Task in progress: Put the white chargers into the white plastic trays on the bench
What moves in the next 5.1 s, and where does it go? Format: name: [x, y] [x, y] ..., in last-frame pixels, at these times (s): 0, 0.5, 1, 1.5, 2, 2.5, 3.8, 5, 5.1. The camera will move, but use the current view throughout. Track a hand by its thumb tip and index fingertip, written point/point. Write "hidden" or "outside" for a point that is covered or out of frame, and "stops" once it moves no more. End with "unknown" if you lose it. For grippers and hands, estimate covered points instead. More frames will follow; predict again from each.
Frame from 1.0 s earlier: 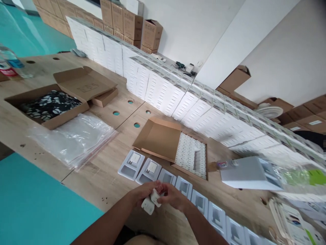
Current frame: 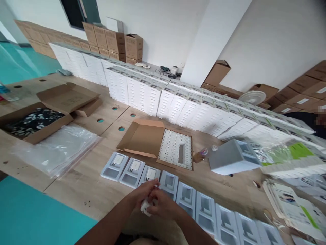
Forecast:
white charger: [146, 207] [169, 179] stops
stack of white chargers: hidden hidden hidden hidden hidden hidden [175, 153] [169, 220] [178, 222]
left hand: [156, 176]/[161, 185] [161, 217]/[167, 201] [110, 184]/[105, 175] [111, 184]/[104, 176] [111, 184]/[105, 175] [111, 186]/[105, 178] [108, 187]/[104, 179] [171, 195]/[178, 219] [178, 195]/[186, 217]
right hand: [151, 213]/[150, 206] [171, 184]/[168, 181] [173, 147]/[180, 143] [176, 148]/[180, 145] [173, 156]/[177, 147] [172, 156]/[178, 148] [176, 159]/[176, 147] [193, 199]/[189, 188] [193, 198]/[189, 188]

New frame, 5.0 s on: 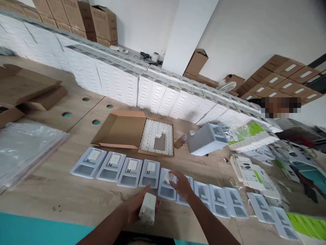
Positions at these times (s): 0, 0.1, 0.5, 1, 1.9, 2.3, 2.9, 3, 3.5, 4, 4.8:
white charger: hidden hidden [175, 201] [187, 183] [183, 181] [182, 180] [183, 181] stops
white charger: hidden hidden hidden hidden hidden hidden hidden hidden [185, 206] [204, 190] [203, 187]
white charger: hidden hidden hidden hidden hidden hidden hidden hidden hidden [206, 219] [223, 202]
stack of white chargers: [148, 208] [157, 208] [179, 212] [191, 212] [185, 208] [184, 207] [183, 208] [184, 208] [189, 214] hidden hidden
left hand: [150, 184]/[157, 205] [157, 183]/[164, 201] [174, 187]/[184, 202] [187, 187]/[195, 204] [183, 186]/[189, 202] [182, 185]/[187, 200] [182, 187]/[186, 201] [182, 187]/[186, 201] [190, 190]/[194, 203] [212, 206]/[210, 209] [216, 195]/[214, 197]
right hand: [172, 184]/[169, 175] [174, 182]/[169, 175] [181, 199]/[179, 198] [191, 188]/[189, 183] [188, 187]/[186, 182] [188, 185]/[187, 183] [188, 187]/[186, 181] [187, 188]/[186, 183] [196, 216]/[194, 209] [210, 195]/[206, 190] [226, 206]/[222, 199]

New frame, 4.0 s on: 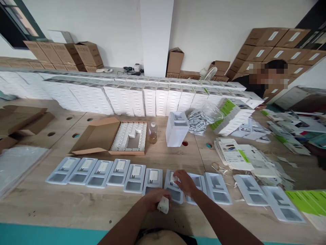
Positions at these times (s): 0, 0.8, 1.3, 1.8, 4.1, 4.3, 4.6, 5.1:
white charger: [164, 205] [188, 187] [195, 180] hidden [210, 178] stops
stack of white chargers: hidden hidden hidden hidden hidden [258, 220] [237, 216] [237, 214]
left hand: [171, 191]/[171, 195] [168, 179]/[173, 182] [121, 193]/[129, 192] [68, 194]/[54, 198] unknown
right hand: [177, 182]/[174, 177] [190, 190]/[186, 184] [200, 185]/[194, 181] [143, 153]/[140, 145] [246, 212]/[234, 199] [276, 227]/[261, 214] [234, 185]/[230, 178] [227, 190]/[222, 186]

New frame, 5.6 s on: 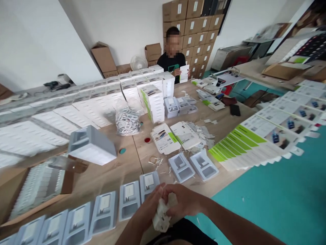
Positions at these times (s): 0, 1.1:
white charger: [163, 208] [170, 177]
white plastic tray: [181, 167] [171, 186]
left hand: [163, 185]/[169, 185] [168, 202]/[170, 200]
right hand: [170, 211]/[168, 202] [174, 180]/[170, 176]

